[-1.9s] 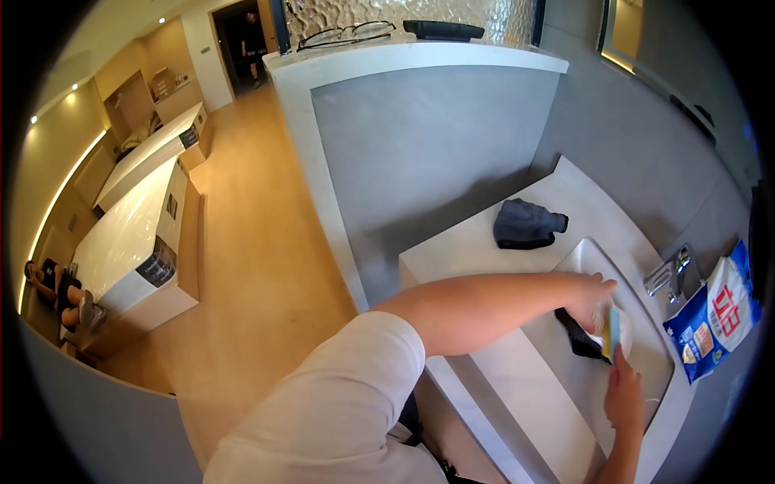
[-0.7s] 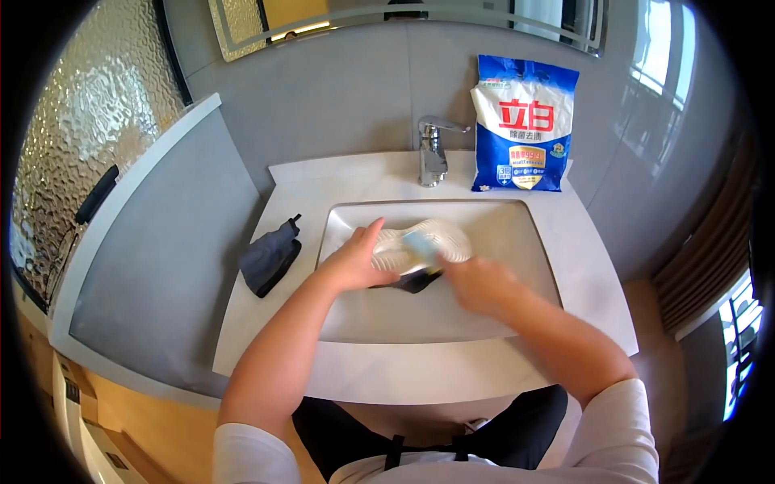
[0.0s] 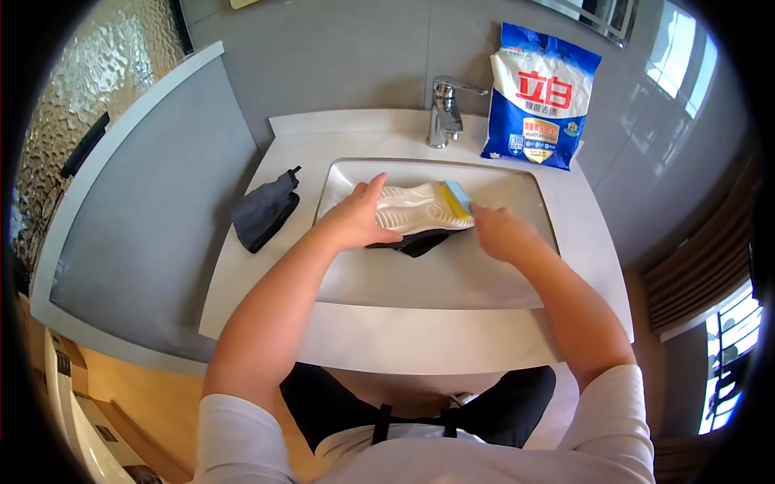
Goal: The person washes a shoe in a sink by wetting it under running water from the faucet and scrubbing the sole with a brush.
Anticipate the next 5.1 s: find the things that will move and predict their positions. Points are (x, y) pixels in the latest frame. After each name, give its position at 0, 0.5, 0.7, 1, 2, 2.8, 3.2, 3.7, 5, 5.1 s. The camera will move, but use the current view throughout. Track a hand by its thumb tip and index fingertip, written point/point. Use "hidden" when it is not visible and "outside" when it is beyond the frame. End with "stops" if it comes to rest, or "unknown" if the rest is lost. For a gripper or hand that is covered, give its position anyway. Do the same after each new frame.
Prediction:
black sneaker with white sole: (418, 215) (416, 215) (416, 216) (416, 217) (417, 221) (409, 225) (411, 224) (404, 231) (415, 221) (416, 221)
blue scrub brush with yellow bristles: (457, 200) (401, 222) (460, 201) (458, 200) (414, 214) (453, 207) (461, 205) (420, 207) (458, 205) (462, 205)
right hand: (478, 230)/(467, 208) (449, 245)/(433, 223) (477, 227)/(466, 206) (475, 225)/(468, 208) (460, 239)/(450, 221) (476, 227)/(464, 209) (475, 222)/(462, 203) (459, 231)/(444, 212) (485, 244)/(477, 228) (490, 242)/(483, 226)

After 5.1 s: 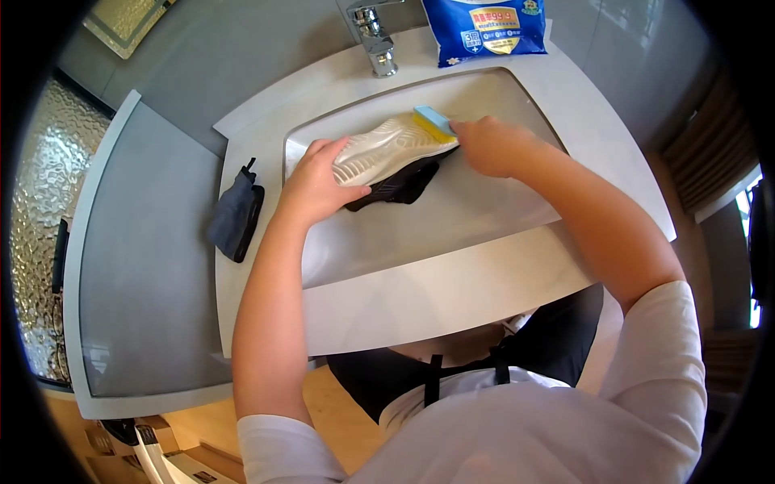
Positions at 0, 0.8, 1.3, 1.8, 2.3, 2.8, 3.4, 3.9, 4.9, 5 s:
black sneaker with white sole: (390, 159) (400, 175) (399, 176) (393, 157) (390, 160) (393, 148) (394, 149) (390, 155) (395, 147) (390, 156)
blue scrub brush with yellow bristles: (434, 123) (413, 128) (408, 138) (432, 113) (441, 121) (439, 118) (474, 122) (401, 139) (372, 157) (413, 129)
left hand: (364, 191)/(346, 138) (362, 184)/(355, 176) (366, 191)/(352, 180) (349, 180)/(347, 145) (364, 186)/(338, 134) (366, 187)/(336, 123) (369, 194)/(330, 132) (369, 193)/(326, 136) (371, 195)/(333, 147) (370, 193)/(332, 144)
right hand: (479, 154)/(467, 139) (457, 150)/(433, 131) (447, 160)/(429, 147) (469, 131)/(459, 119) (479, 141)/(463, 129) (473, 143)/(460, 128) (501, 143)/(490, 128) (453, 166)/(434, 146) (426, 177)/(412, 160) (456, 146)/(443, 136)

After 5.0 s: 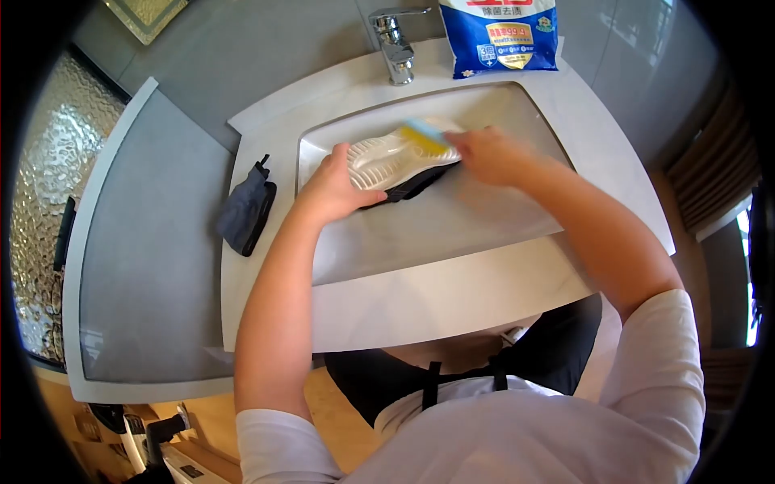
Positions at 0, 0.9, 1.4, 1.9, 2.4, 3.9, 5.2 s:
blue scrub brush with yellow bristles: (426, 137) (450, 129) (452, 119) (392, 175) (434, 116) (376, 173) (415, 138)
left hand: (381, 197)/(346, 147) (383, 178)/(347, 154) (374, 197)/(341, 156) (380, 212)/(350, 172) (376, 181)/(359, 184) (386, 203)/(352, 160) (375, 202)/(355, 163)
right hand: (467, 156)/(455, 146) (488, 158)/(479, 146) (481, 137)/(477, 125) (441, 196)/(422, 173) (470, 141)/(460, 125) (431, 194)/(410, 180) (463, 164)/(443, 146)

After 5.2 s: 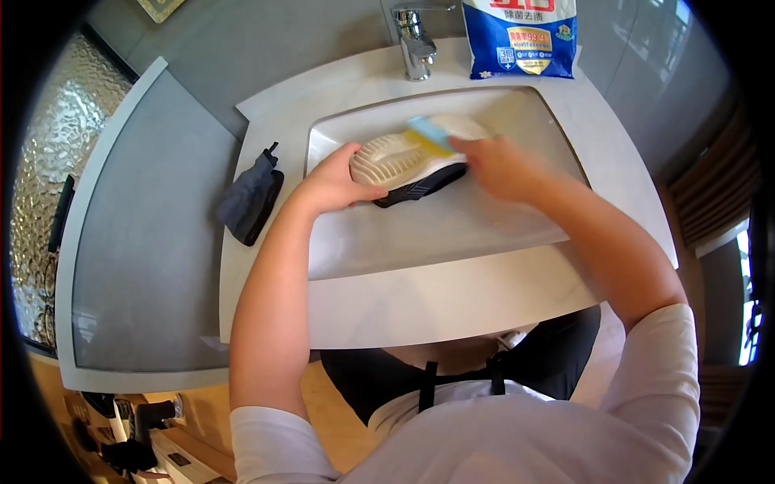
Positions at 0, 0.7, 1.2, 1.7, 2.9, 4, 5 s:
black sneaker with white sole: (414, 159) (417, 156) (420, 161) (431, 154) (427, 156) (428, 155) (420, 162)
blue scrub brush with yellow bristles: (430, 136) (474, 124) (447, 133) (405, 162) (395, 165) (395, 167) (475, 132)
left hand: (386, 198)/(366, 157) (384, 195)/(362, 150) (397, 192)/(370, 138) (399, 195)/(371, 139) (399, 194)/(370, 143) stops
right hand: (478, 165)/(458, 146) (507, 149)/(489, 132) (490, 165)/(475, 146) (469, 199)/(446, 165) (454, 200)/(434, 177) (459, 195)/(439, 171) (508, 170)/(500, 158)

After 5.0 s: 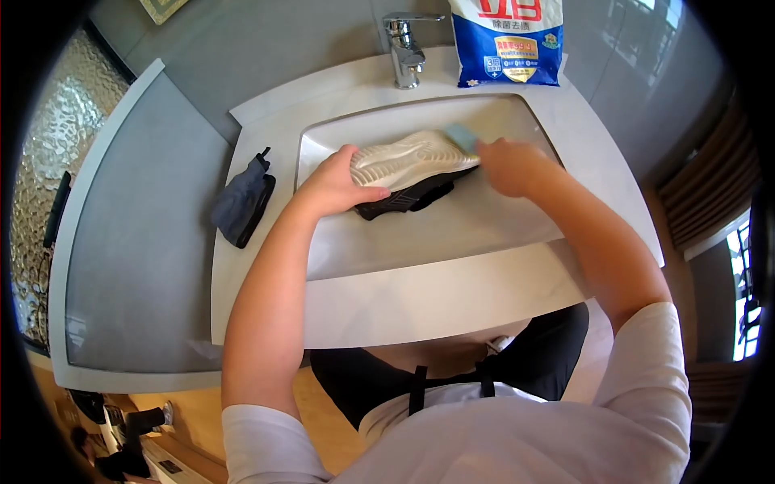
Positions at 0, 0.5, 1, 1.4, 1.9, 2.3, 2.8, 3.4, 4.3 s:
blue scrub brush with yellow bristles: (461, 139) (469, 142) (429, 147) (383, 173) (451, 142) (404, 144) (355, 185) (384, 164) (445, 139)
left hand: (385, 196)/(358, 154) (384, 195)/(355, 152) (384, 193)/(355, 149) (382, 207)/(362, 143) (377, 203)/(360, 153) (371, 188)/(350, 139) (371, 191)/(348, 144) stops
right hand: (493, 175)/(486, 164) (503, 170)/(493, 154) (481, 172)/(465, 157) (453, 205)/(431, 175) (489, 177)/(478, 153) (473, 181)/(440, 147) (422, 213)/(393, 190) (447, 194)/(422, 177) (482, 170)/(468, 155)

